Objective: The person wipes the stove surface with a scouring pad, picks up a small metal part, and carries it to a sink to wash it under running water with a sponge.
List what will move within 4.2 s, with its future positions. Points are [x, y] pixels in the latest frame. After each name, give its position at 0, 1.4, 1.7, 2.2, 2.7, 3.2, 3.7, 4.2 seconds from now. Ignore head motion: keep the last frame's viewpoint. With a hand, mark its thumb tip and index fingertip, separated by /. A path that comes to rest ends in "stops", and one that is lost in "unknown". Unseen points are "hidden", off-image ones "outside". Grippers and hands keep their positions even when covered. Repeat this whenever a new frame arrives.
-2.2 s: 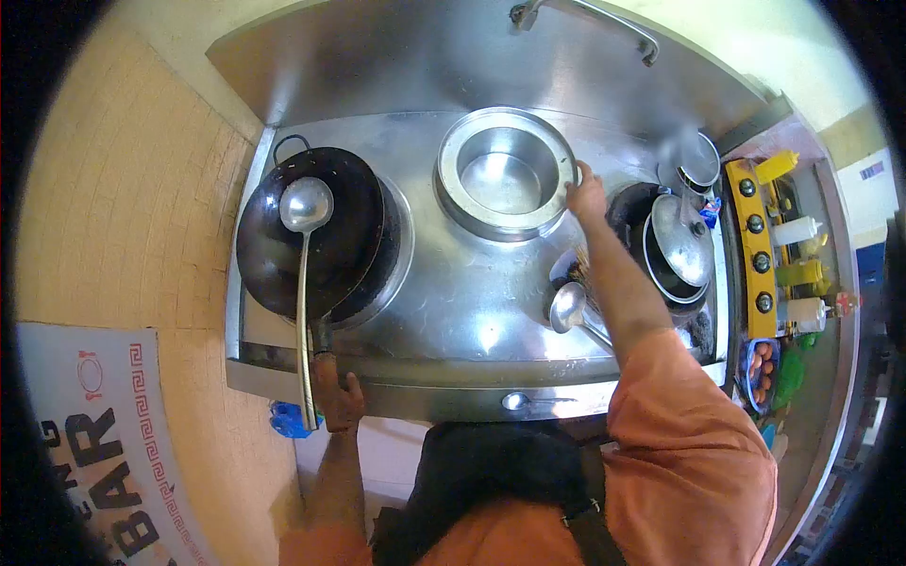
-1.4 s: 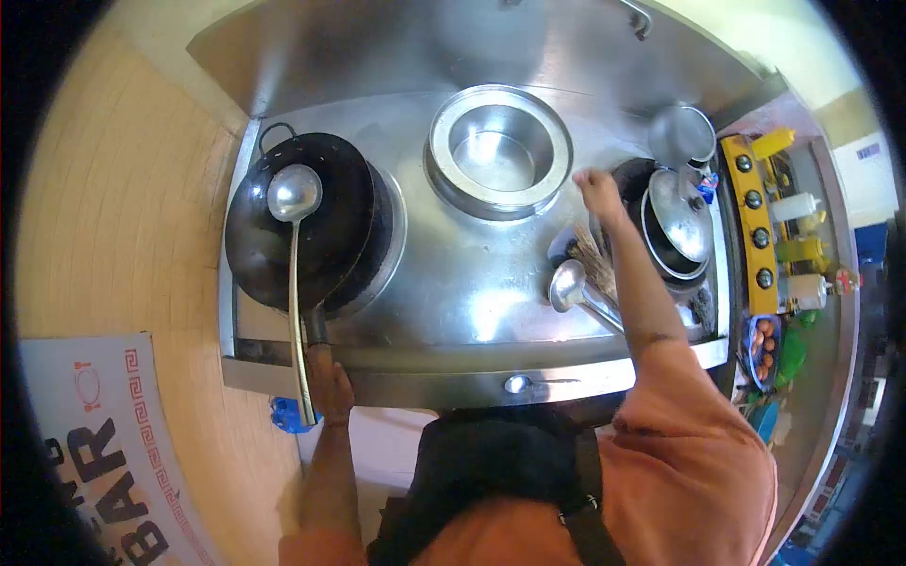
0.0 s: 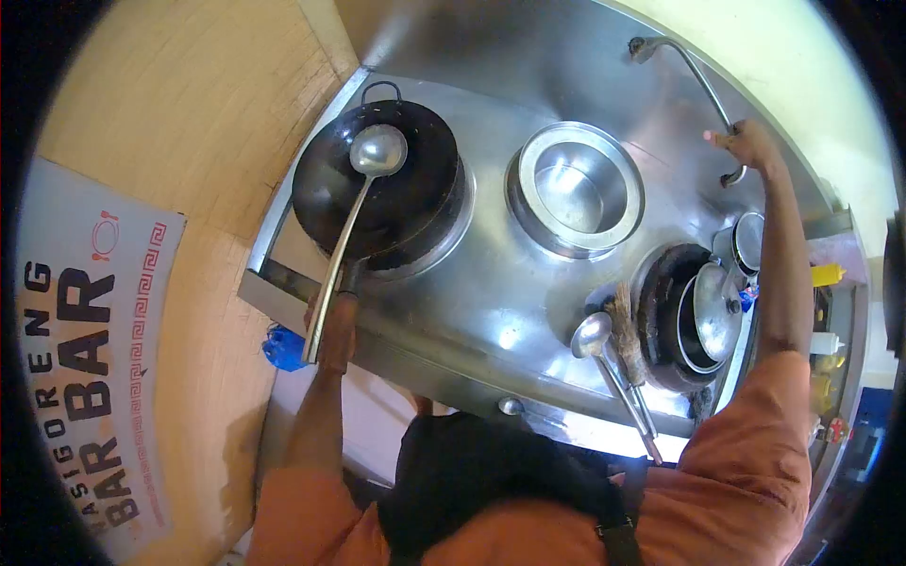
long all-steel ladle: [348, 226] [349, 240] [331, 212] [515, 234] [565, 262] [573, 261] [584, 265] [582, 272]
bunch of utensils (wood-handled ladle, spatula, brushes): [614, 347] [614, 347] [614, 347] [614, 347] [604, 326] [606, 325] [600, 320] [593, 329]
swivel faucet spout: [706, 88] [657, 95] stops
left hand: [346, 308]/[336, 297] [333, 298]/[332, 305] [304, 315]/[297, 308] [452, 315]/[456, 286] [531, 299]/[526, 293] [555, 279]/[548, 284] [557, 291]/[553, 294] [581, 351]/[577, 350]
right hand: [709, 135]/[739, 145] [615, 389]/[639, 359] [625, 389]/[643, 354] [610, 373]/[635, 337] [614, 354]/[627, 324] [617, 355]/[618, 322] [603, 360]/[603, 328] [592, 371]/[597, 335]

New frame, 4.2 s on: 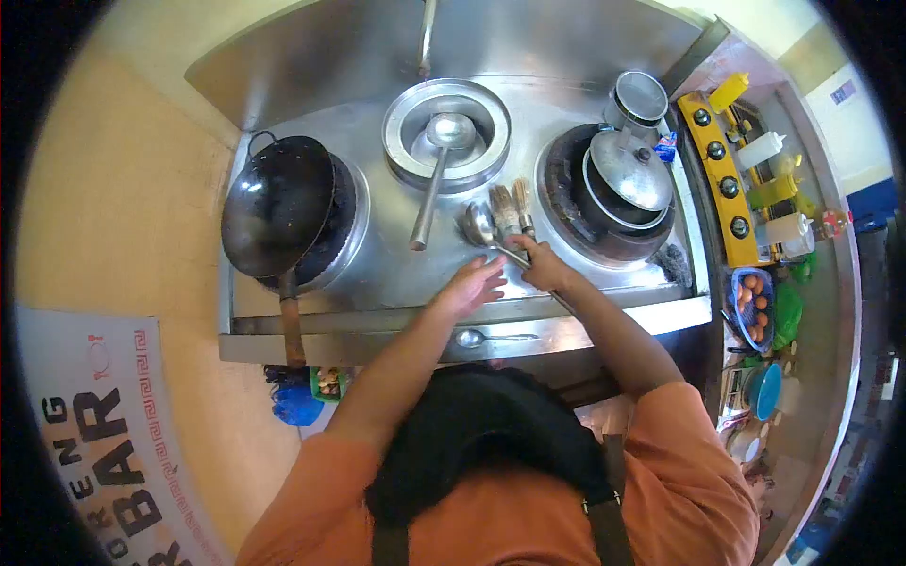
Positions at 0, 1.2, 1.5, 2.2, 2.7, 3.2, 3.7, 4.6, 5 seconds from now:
bunch of utensils (wood-handled ladle, spatula, brushes): [503, 233] [528, 208] [491, 151] [475, 149] [468, 154] [460, 147] [465, 148] stops
steel wool scouring pad: [674, 263] [674, 263] [674, 263] [674, 263] [674, 263] [674, 263] [674, 263] [574, 284] [540, 144]
left hand: [498, 256]/[500, 260] [531, 207]/[534, 209] [493, 146]/[494, 151] [471, 143]/[468, 150] [467, 151]/[475, 153] [451, 153]/[456, 154] [425, 143]/[420, 132] [357, 332]/[341, 320] [350, 322]/[331, 311]
right hand: [524, 271]/[509, 237] [563, 266]/[546, 231] [537, 195]/[512, 165] [477, 173]/[473, 165] [461, 172]/[456, 164] [448, 158]/[452, 159] [459, 166]/[464, 164] [576, 293]/[593, 266] [543, 150]/[543, 130]

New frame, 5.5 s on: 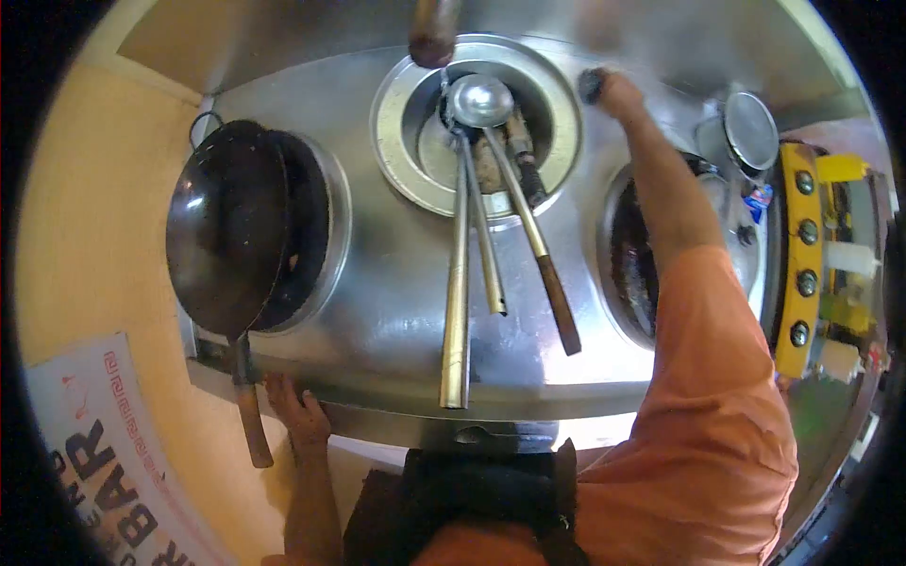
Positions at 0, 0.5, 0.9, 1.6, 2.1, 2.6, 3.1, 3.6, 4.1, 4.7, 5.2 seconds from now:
steel wool scouring pad: [590, 86] [662, 107] [576, 179] [510, 377] [320, 252] [330, 65] [266, 78] [324, 78] [355, 193] [383, 377] [265, 77]
left hand: [308, 389]/[289, 369] [292, 387]/[272, 371] [282, 383]/[262, 372] [267, 383]/[239, 371] [221, 371]/[200, 366] [208, 364]/[190, 353] [205, 362]/[189, 351] [208, 367]/[189, 363] [201, 363]/[186, 361] [211, 374]/[193, 365] [211, 370]/[194, 358]
right hand: [599, 90]/[593, 71] [668, 97]/[668, 84] [582, 173]/[581, 154] [522, 389]/[509, 367] [346, 269]/[335, 216] [338, 57]/[334, 50] [275, 65]/[266, 67] [325, 78]/[318, 68] [360, 198]/[352, 183] [395, 384]/[377, 363] [280, 81]/[275, 57]

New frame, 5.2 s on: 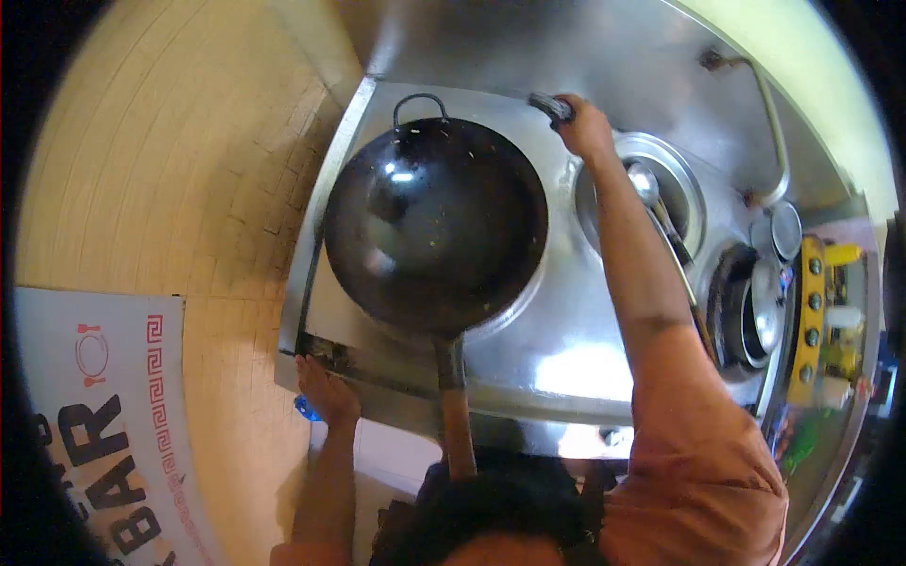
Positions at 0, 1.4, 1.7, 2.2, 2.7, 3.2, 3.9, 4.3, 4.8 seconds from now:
steel wool scouring pad: [551, 108] [562, 277] [550, 384] [575, 390] [721, 288] [705, 195] [589, 325] [670, 377] [719, 398]
left hand: [329, 371]/[306, 353] [320, 370]/[295, 354] [322, 369]/[297, 351] [326, 368]/[304, 352] [467, 408]/[444, 395] [466, 409]/[441, 392] [465, 410]/[441, 395] [443, 410]/[424, 390] [454, 409]/[436, 390]
right hand: [558, 117]/[557, 94] [576, 274]/[574, 268] [567, 387]/[562, 372] [583, 400]/[585, 381] [723, 285]/[727, 272] [708, 202]/[710, 188] [600, 329]/[594, 314] [675, 382]/[679, 368] [724, 408]/[729, 390]

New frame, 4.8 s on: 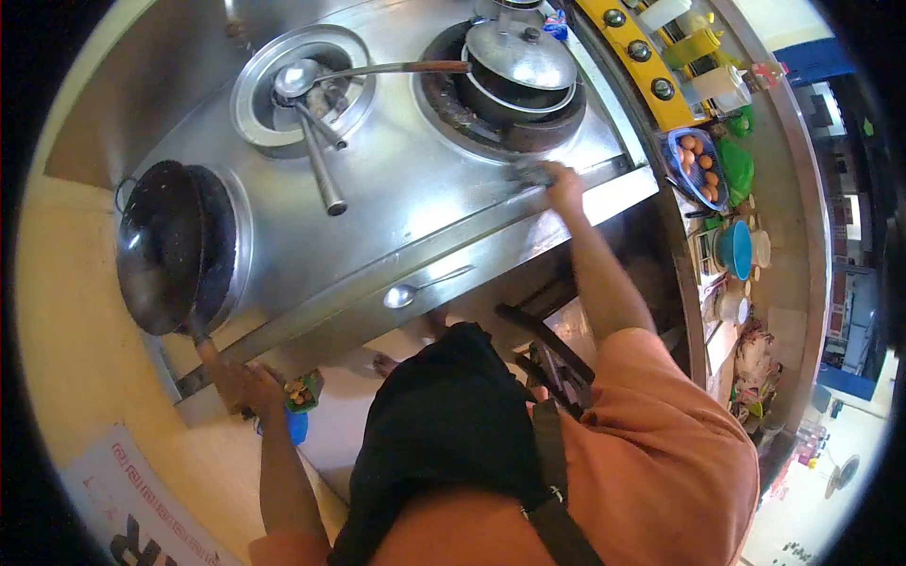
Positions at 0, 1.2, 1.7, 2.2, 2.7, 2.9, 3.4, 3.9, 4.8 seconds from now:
steel wool scouring pad: [532, 174] [250, 335] [226, 356] [218, 361] [223, 359] [217, 361] [224, 356] [269, 238] [219, 113]
left hand: [254, 361]/[237, 355] [188, 401]/[173, 403] [180, 401]/[164, 397] [179, 401]/[163, 392] [181, 399]/[164, 389] [182, 400]/[164, 389] [179, 401]/[162, 394] [195, 396]/[180, 401] [190, 400]/[175, 402]
right hand: [551, 180]/[538, 157] [246, 343]/[241, 325] [229, 363]/[227, 342] [221, 367]/[213, 344] [227, 363]/[216, 346] [224, 365]/[215, 347] [227, 365]/[222, 342] [263, 252]/[282, 229] [213, 121]/[212, 116]

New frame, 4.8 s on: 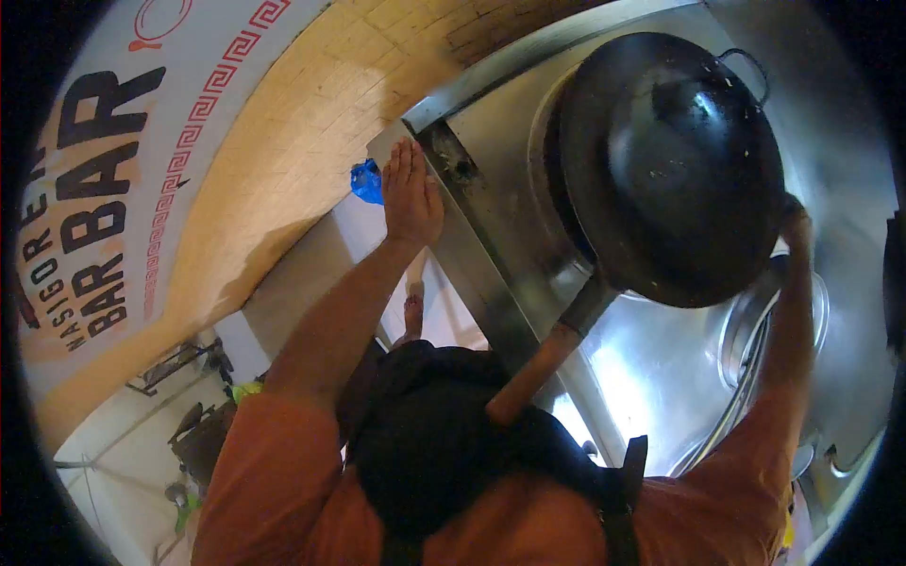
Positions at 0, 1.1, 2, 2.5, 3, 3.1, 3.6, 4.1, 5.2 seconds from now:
steel wool scouring pad: [786, 209] [770, 290] [761, 60] [749, 37] [761, 78] [744, 67] [629, 34] [498, 81] [637, 404]
left hand: [429, 176]/[414, 141] [429, 174]/[420, 131] [430, 165]/[425, 126] [416, 139]/[428, 104] [408, 119]/[424, 94] [410, 120]/[425, 96] [406, 119]/[421, 92] [401, 128]/[408, 95] [438, 234]/[441, 208]
right hand: [781, 201]/[784, 191] [760, 285]/[778, 282] [772, 61]/[776, 61] [763, 14]/[768, 16] [758, 69]/[759, 61] [738, 52]/[741, 43] [630, 29]/[641, 39] [514, 103]/[520, 99] [641, 414]/[651, 407]

